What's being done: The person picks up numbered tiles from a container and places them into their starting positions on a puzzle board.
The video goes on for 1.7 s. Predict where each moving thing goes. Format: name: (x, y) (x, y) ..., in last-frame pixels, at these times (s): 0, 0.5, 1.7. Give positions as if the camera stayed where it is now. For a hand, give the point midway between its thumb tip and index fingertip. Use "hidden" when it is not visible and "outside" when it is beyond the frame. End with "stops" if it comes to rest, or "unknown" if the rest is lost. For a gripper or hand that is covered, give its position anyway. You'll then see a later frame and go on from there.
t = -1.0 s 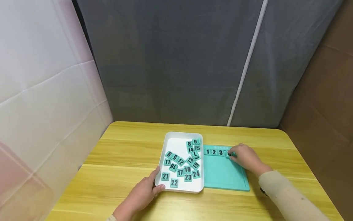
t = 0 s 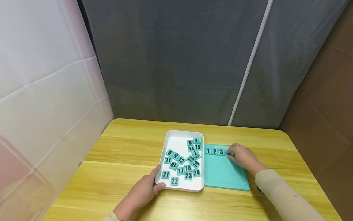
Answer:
right hand: (219, 155) (218, 155) (170, 155)

